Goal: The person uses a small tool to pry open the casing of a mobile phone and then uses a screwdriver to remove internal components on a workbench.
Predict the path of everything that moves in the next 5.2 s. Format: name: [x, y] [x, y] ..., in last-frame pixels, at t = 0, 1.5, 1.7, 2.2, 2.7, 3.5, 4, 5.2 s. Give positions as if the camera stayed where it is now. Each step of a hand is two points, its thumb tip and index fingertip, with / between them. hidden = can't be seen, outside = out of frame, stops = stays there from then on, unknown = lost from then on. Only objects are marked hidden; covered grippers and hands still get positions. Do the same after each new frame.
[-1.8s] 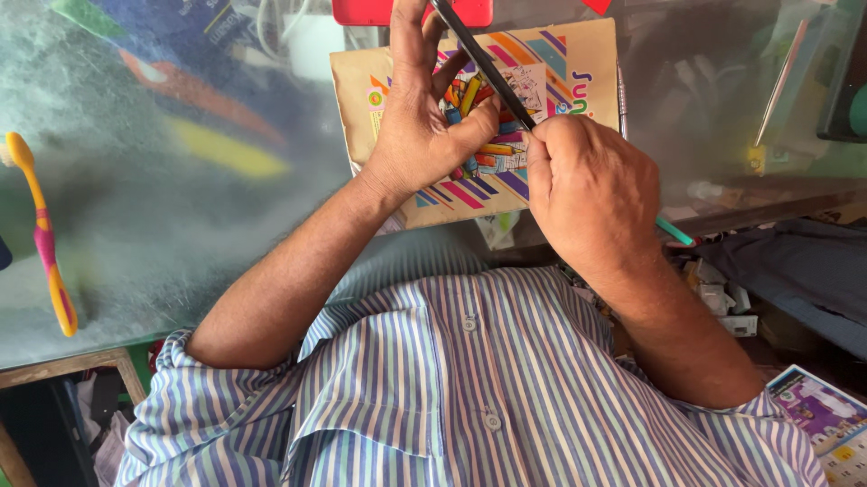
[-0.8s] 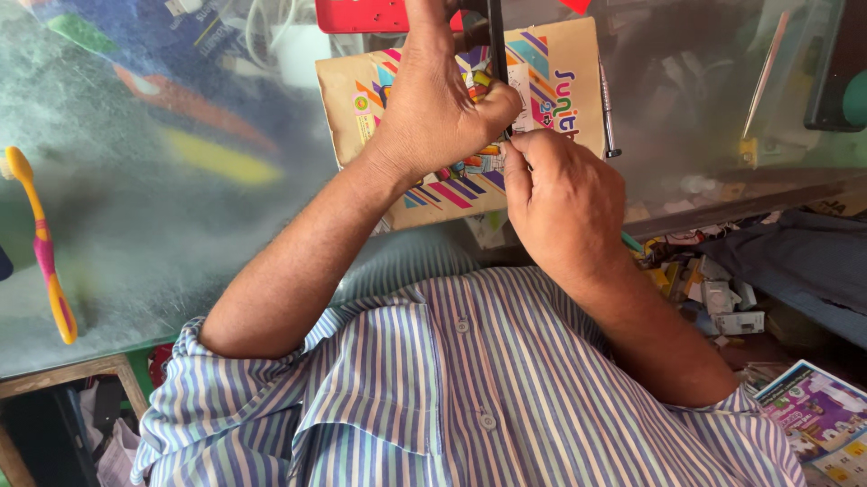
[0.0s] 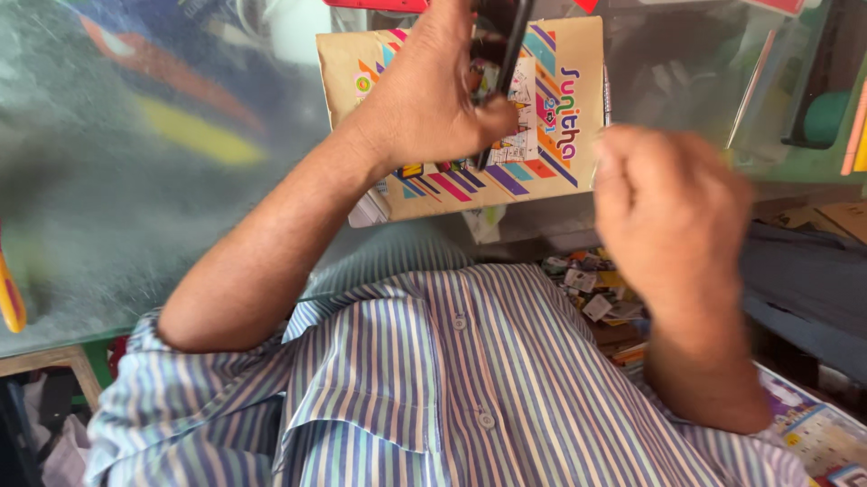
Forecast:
black smartphone: [504, 61] [434, 166] [428, 163] [483, 123] [477, 113] [486, 108] stops
teal-handled pry tool: hidden [712, 104] [715, 105] [716, 99] [714, 120] [744, 126] [732, 121] [689, 158]
left hand: [502, 103]/outside [469, 186]/[534, 82] [463, 180]/[511, 125] [458, 144]/[467, 105] [445, 129]/[452, 97] [443, 123]/[458, 84] [445, 123]/[462, 85] [446, 113]/[461, 82]
right hand: [601, 153]/[614, 153] [547, 143]/[538, 133] [552, 142]/[546, 138] [532, 127]/[546, 120] [520, 115]/[538, 109] [555, 132]/[569, 121] [556, 129]/[559, 112] [544, 121]/[540, 109]

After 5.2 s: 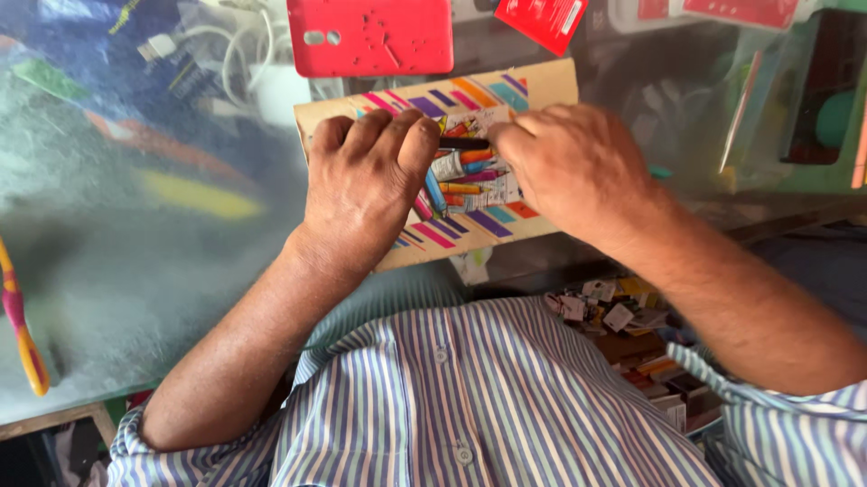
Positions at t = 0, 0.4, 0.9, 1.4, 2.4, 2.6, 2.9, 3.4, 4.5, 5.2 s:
black smartphone: [447, 142] [445, 136] [446, 143] [442, 150] [436, 163] [416, 165] [431, 161] [474, 91] [455, 167] [424, 158]
teal-handled pry tool: [658, 172] [662, 143] [639, 160] [661, 136] [633, 141] [641, 142] [688, 133] [850, 160] [627, 200] [638, 192]
left hand: [414, 153]/[422, 125] [415, 151]/[420, 123] [413, 152]/[418, 127] [412, 160]/[414, 138] [429, 212]/[414, 153] [424, 211]/[417, 125] [440, 221]/[451, 111] [486, 119]/[452, 68] [435, 192]/[445, 156] [433, 203]/[445, 181]
right hand: [512, 149]/[508, 138] [520, 145]/[509, 135] [509, 143]/[500, 131] [520, 156]/[510, 135] [514, 172]/[501, 147] [502, 179]/[498, 150] [528, 163]/[513, 144] [608, 138]/[603, 106] [506, 198]/[506, 180] [504, 196]/[512, 185]

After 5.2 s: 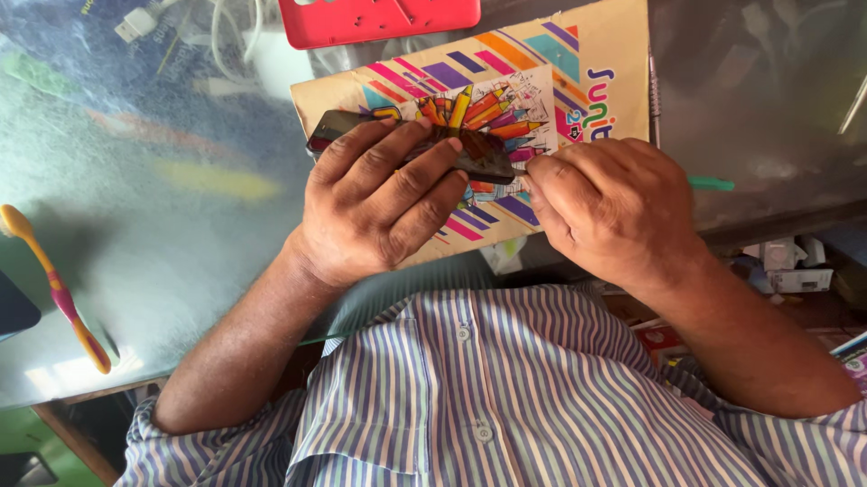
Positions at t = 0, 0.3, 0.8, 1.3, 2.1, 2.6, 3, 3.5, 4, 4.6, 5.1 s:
black smartphone: [433, 146] [428, 148] [425, 141] [444, 147] [451, 155] [451, 155] [453, 149] [449, 152] [457, 159] [451, 151] [461, 106]
teal-handled pry tool: [704, 183] [705, 185] [699, 183] [716, 204] [725, 212] [712, 182] [721, 166] [718, 186] [724, 170] [733, 151] outside
left hand: [446, 198]/[458, 175] [446, 189]/[443, 173] [441, 189]/[438, 162] [438, 176]/[435, 156] [446, 180]/[435, 157] [443, 180]/[438, 160] [444, 180]/[437, 160] [445, 185]/[437, 163] [446, 181]/[439, 161] [454, 201]/[447, 169] [456, 182]/[463, 5]
right hand: [533, 182]/[541, 171] [534, 185]/[543, 174] [537, 183]/[538, 170] [539, 189]/[536, 165] [545, 203]/[542, 171] [543, 182]/[535, 157] [541, 178]/[535, 154] [547, 178]/[541, 148] [538, 176]/[546, 168] [557, 168]/[541, 147] [552, 106]/[522, 75]

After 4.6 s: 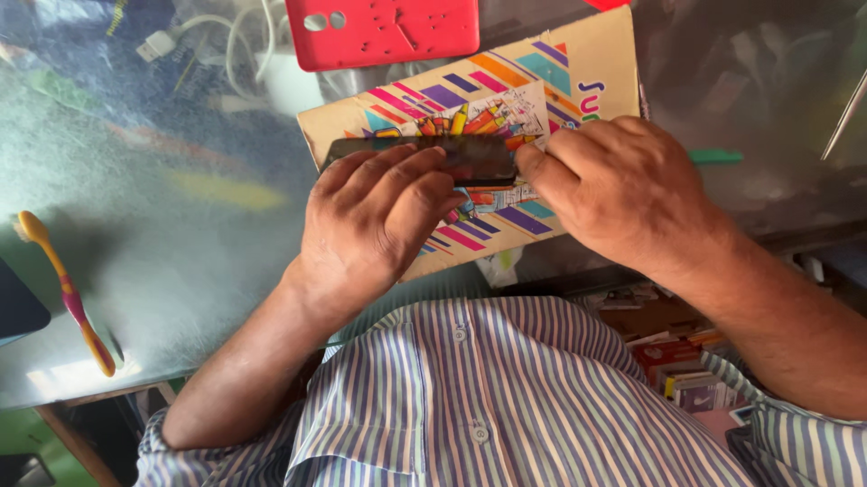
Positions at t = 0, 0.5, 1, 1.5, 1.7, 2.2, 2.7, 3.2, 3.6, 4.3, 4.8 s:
black smartphone: [447, 157] [456, 114] [417, 97] [415, 62] [414, 71] [421, 83] [417, 86] [417, 76] [450, 74] [437, 56] [426, 64]
teal-handled pry tool: [704, 157] [794, 39] [498, 35] [510, 147] [513, 161] [506, 166] [500, 168] [519, 143] [540, 123] [613, 186] [612, 186]
left hand: [450, 204]/[443, 173] [451, 185]/[458, 24] [443, 147]/[402, 5] [441, 100]/outside [428, 91]/[365, 6] [374, 68]/[369, 30] [360, 66]/[369, 30] [358, 30]/[383, 19] [350, 23]/[391, 26] stops
right hand: [545, 175]/[530, 155] [536, 111]/[509, 83] [558, 15]/outside [452, 152]/[458, 101] [461, 143]/[457, 116] [456, 146]/[449, 117] [452, 147]/[442, 112] [477, 138]/[468, 102] [480, 135]/[480, 72] [453, 103]/[454, 106] [454, 96]/[462, 105]

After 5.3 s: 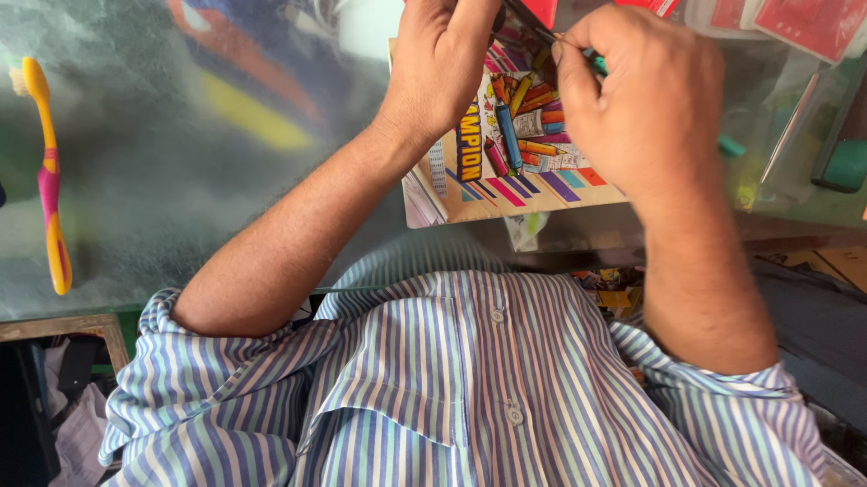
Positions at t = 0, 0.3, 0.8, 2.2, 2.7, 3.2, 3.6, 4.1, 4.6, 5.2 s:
black smartphone: [528, 27] [533, 22] [529, 26] [523, 43] [521, 46] [522, 54] [530, 49] [534, 51] [522, 51] [524, 53]
teal-handled pry tool: [600, 64] [615, 67] [610, 65] [655, 172] [641, 173] [700, 168] hidden hidden hidden [653, 185]
left hand: outside/[482, 26] [518, 28]/outside [526, 40]/outside outside/[504, 8] outside [512, 3]/outside [510, 22]/outside [509, 25]/outside [505, 11]/outside [506, 14]/[500, 6]
right hand: [568, 53]/[580, 61] [579, 56]/[584, 49] [569, 50]/[584, 52] [563, 57]/[563, 53] [556, 66]/[558, 47] [551, 45]/[558, 57] [559, 51]/[571, 49] [560, 54]/[568, 57] [548, 72]/[558, 83] [551, 70]/[559, 81]

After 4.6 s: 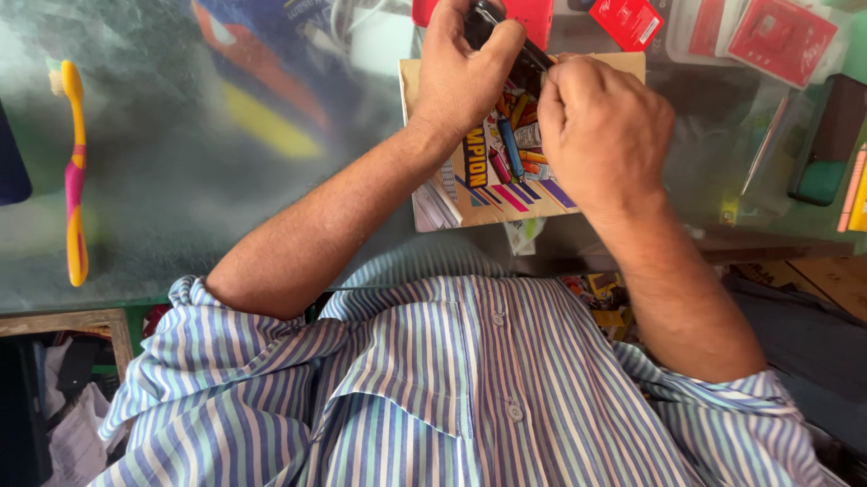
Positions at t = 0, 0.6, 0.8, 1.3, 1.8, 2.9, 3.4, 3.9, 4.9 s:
black smartphone: [526, 62] [528, 64] [528, 63] [525, 62] [533, 65] hidden hidden [610, 63] [585, 46]
teal-handled pry tool: hidden [649, 182] [636, 185] hidden hidden [682, 207] hidden hidden hidden
right hand: [551, 79]/[560, 89] [554, 78]/[561, 88] [552, 79]/[558, 78] [545, 77]/[557, 82] [553, 74]/[566, 70] [579, 124]/[581, 121] [588, 133]/[593, 137] stops

